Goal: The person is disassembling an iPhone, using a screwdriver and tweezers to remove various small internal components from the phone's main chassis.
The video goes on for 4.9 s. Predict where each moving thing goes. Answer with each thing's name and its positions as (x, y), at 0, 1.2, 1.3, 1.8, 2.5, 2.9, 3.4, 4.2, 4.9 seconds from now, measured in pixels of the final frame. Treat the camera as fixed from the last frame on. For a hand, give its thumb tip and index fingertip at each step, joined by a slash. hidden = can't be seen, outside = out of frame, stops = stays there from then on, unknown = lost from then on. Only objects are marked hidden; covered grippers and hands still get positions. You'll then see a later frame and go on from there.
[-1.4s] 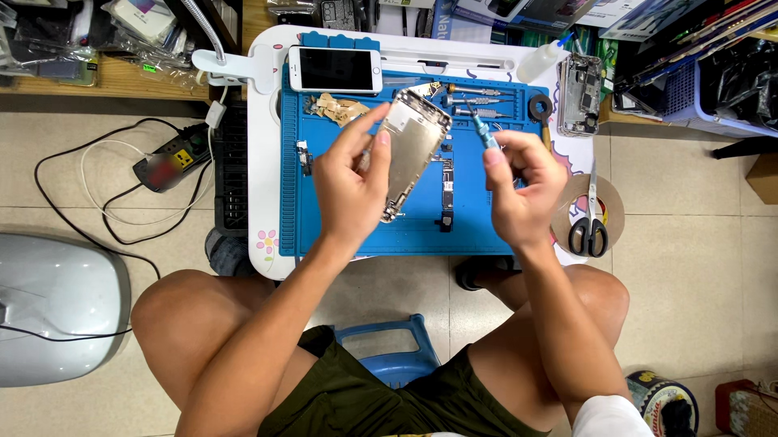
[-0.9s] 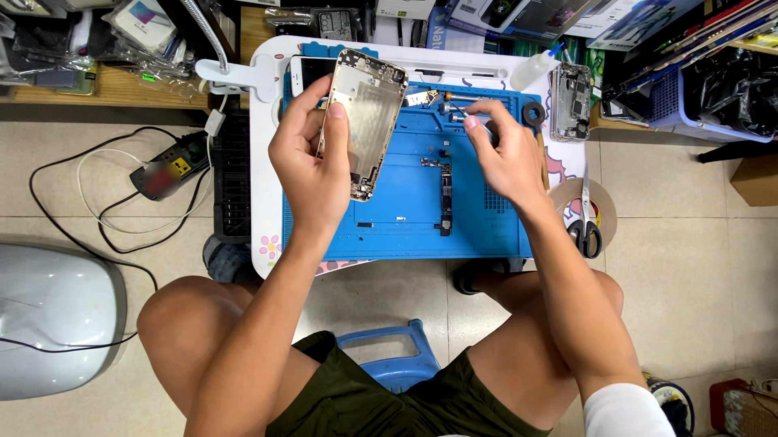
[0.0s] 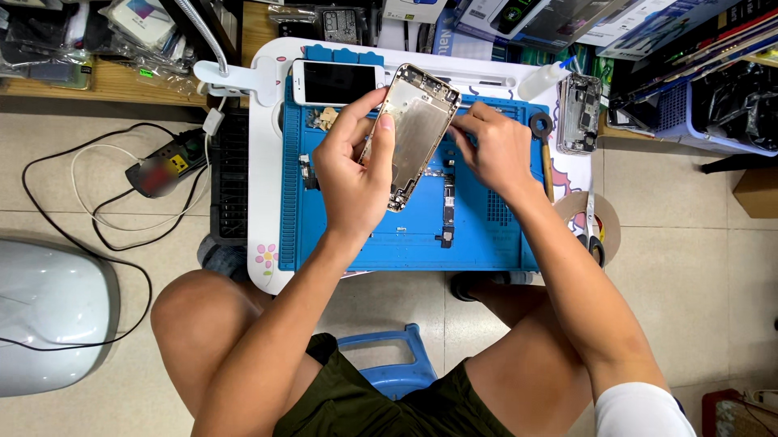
gold iPhone chassis: (411, 134) (380, 143) (380, 144) (390, 151) (391, 150) (397, 152) (429, 167) (446, 173) (441, 178)
light blue precision screwdriver: hidden hidden hidden hidden hidden (478, 115) (520, 165) (459, 190) (458, 192)
left hand: (385, 118)/(389, 89) (351, 131)/(349, 103) (353, 133)/(352, 104) (365, 136)/(367, 110) (363, 141)/(364, 113) (363, 156)/(369, 128) (399, 167)/(409, 134) (428, 168)/(428, 146) (434, 176)/(426, 150)
right hand: (455, 125)/(451, 126) (431, 125)/(438, 130) (428, 127)/(439, 132) (445, 139)/(454, 142) (447, 133)/(454, 139) (476, 118)/(478, 108) (509, 173)/(511, 153) (457, 190)/(454, 178) (451, 192)/(451, 182)

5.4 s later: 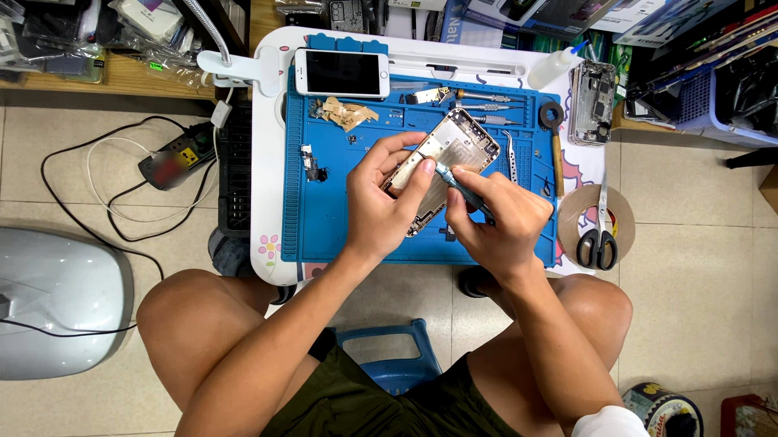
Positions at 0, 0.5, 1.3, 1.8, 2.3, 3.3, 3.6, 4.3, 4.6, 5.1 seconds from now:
gold iPhone chassis: (441, 170) (437, 175) (420, 168) (434, 176) stops
left hand: (432, 166)/(424, 139) (433, 168)/(422, 145) (435, 174)/(401, 139) (444, 181)/(413, 151) (448, 185)/(417, 151) (419, 169)/(414, 148) (409, 169)/(414, 153) (410, 168)/(417, 153) (409, 169)/(415, 155) (405, 171)/(410, 156)
right hand: (449, 183)/(448, 172) (449, 189)/(447, 173) (465, 181)/(448, 226) (463, 186)/(454, 222) (459, 193)/(450, 215) (456, 193)/(444, 206) (463, 190)/(444, 213) (448, 198)/(455, 194) (453, 195)/(448, 203) (447, 198)/(456, 191)

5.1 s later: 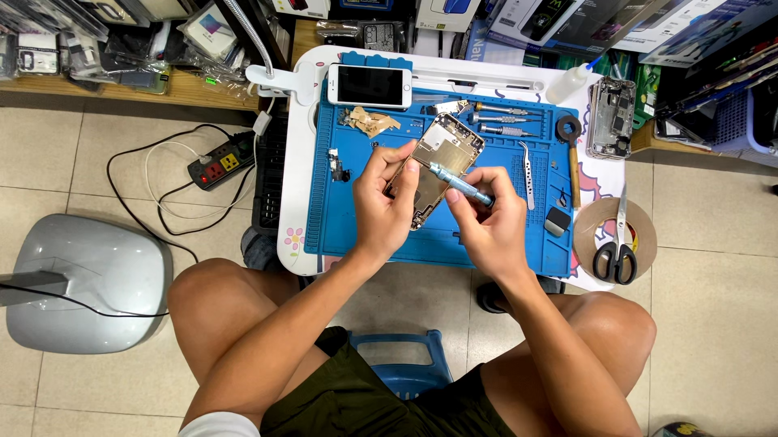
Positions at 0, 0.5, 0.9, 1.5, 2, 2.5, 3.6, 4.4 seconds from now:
gold iPhone chassis: (436, 169) (436, 165) (438, 163) (443, 160) (398, 135) (384, 122) (409, 131) (407, 132)
light blue precision screwdriver: (456, 183) (454, 178) (457, 177) (462, 172) (527, 145) (492, 125) hidden hidden
left hand: (411, 164)/(417, 151) (411, 159)/(417, 146) (413, 160)/(416, 146) (417, 155)/(422, 140) (374, 135)/(371, 119) (359, 121)/(359, 103) (386, 127)/(386, 109) (384, 130)/(384, 112)
right hand: (450, 192)/(460, 186) (458, 187)/(458, 187) (466, 182)/(463, 186) (465, 178)/(465, 180) (524, 153)/(531, 144) (483, 122)/(483, 118) (465, 123)/(465, 131) (469, 126)/(468, 136)

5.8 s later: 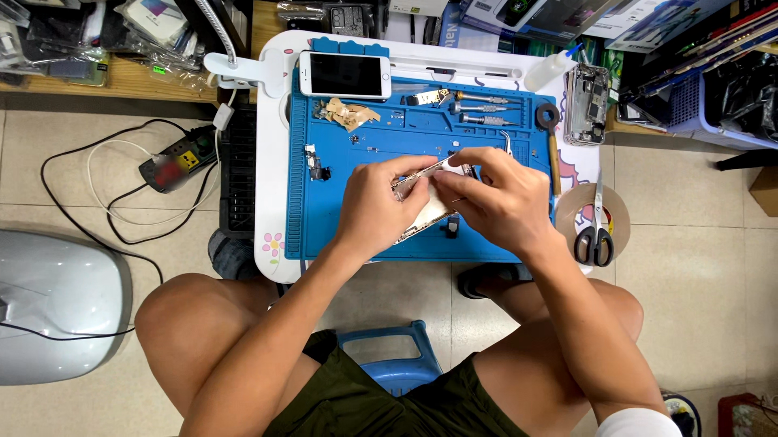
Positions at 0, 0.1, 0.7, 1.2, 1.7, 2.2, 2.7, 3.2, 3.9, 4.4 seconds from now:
gold iPhone chassis: (425, 204) (429, 202) (433, 203) (428, 204) (421, 205) (416, 209) (389, 207) (394, 206) (442, 208) (475, 178)
left hand: (423, 179)/(438, 159) (425, 179)/(442, 160) (431, 179)/(447, 162) (426, 182)/(442, 161) (418, 185)/(434, 166) (410, 194)/(421, 182) (383, 200)/(393, 176) (383, 206)/(397, 178) (421, 203)/(431, 167) (424, 157)/(444, 150)
right hand: (446, 174)/(440, 176) (449, 173)/(439, 175) (451, 175)/(441, 172) (445, 179)/(441, 174) (435, 179)/(432, 177) (424, 182)/(427, 192) (439, 131)/(438, 135) (399, 108)/(398, 108) (472, 175)/(466, 162) (519, 159)/(506, 145)

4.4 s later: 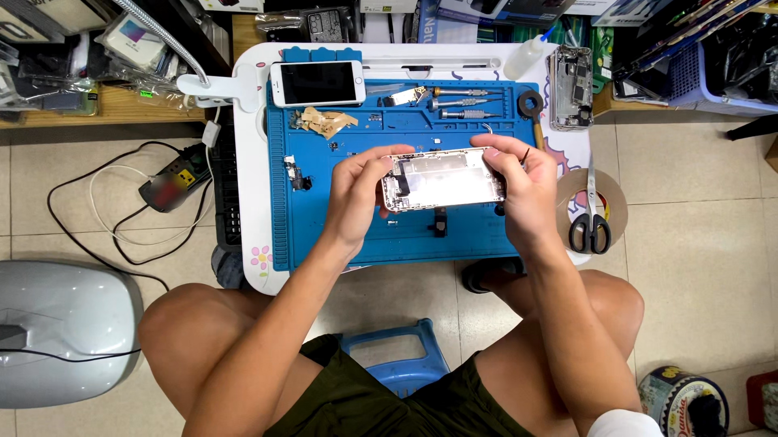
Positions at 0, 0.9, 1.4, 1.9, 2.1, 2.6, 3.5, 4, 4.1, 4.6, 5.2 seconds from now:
gold iPhone chassis: (444, 178) (431, 170) (430, 167) (426, 167) (424, 168) (421, 171) (429, 205) (411, 158) (412, 154) (417, 147) (426, 143)
light blue precision screwdriver: (494, 179) (518, 167) (515, 185) (510, 188) (505, 185) (502, 187) (508, 192) (525, 159) (522, 150) (500, 148) (442, 187)
left hand: (387, 163)/(409, 153) (380, 158)/(405, 137) (378, 159)/(400, 160) (373, 158)/(391, 159) (365, 158)/(385, 159) (364, 164)/(380, 175) (383, 173)/(396, 142) (363, 152)/(385, 142) (371, 153)/(386, 140) (397, 175)/(384, 139) (390, 168)/(390, 138)
right hand: (488, 155)/(475, 142) (491, 142)/(487, 120) (492, 146)/(490, 130) (484, 152)/(482, 139) (482, 149)/(477, 135) (475, 148)/(472, 135) (474, 168)/(467, 159) (533, 146)/(536, 138) (525, 146)/(528, 136) (501, 147)/(504, 128) (444, 187)/(442, 167)

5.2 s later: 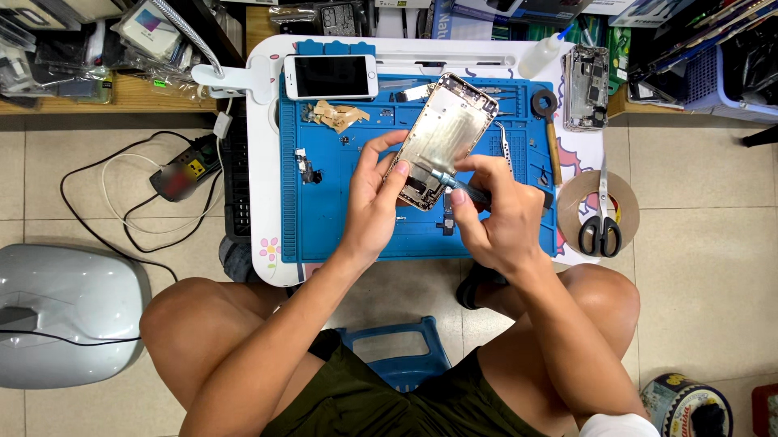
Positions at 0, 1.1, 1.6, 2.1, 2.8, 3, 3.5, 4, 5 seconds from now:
gold iPhone chassis: (441, 140) (436, 147) (418, 135) (411, 140) (412, 140) (410, 142) (407, 142) (405, 142) (411, 145)
light blue precision screwdriver: (456, 185) (439, 191) (424, 181) (419, 189) (420, 187) (418, 189) (414, 189) (419, 187) (426, 193)
left hand: (404, 164)/(405, 134) (409, 171)/(399, 147) (397, 161)/(383, 136) (401, 170)/(378, 140) (398, 169)/(379, 137) (395, 169)/(377, 138) (391, 173)/(375, 140) (388, 172)/(373, 139) (403, 176)/(380, 142)
right hand: (458, 185)/(456, 165) (457, 195)/(462, 185) (444, 180)/(433, 219) (432, 187)/(424, 221) (435, 187)/(426, 222) (432, 189)/(422, 223) (426, 191)/(418, 221) (423, 193)/(419, 206) (426, 193)/(421, 203)

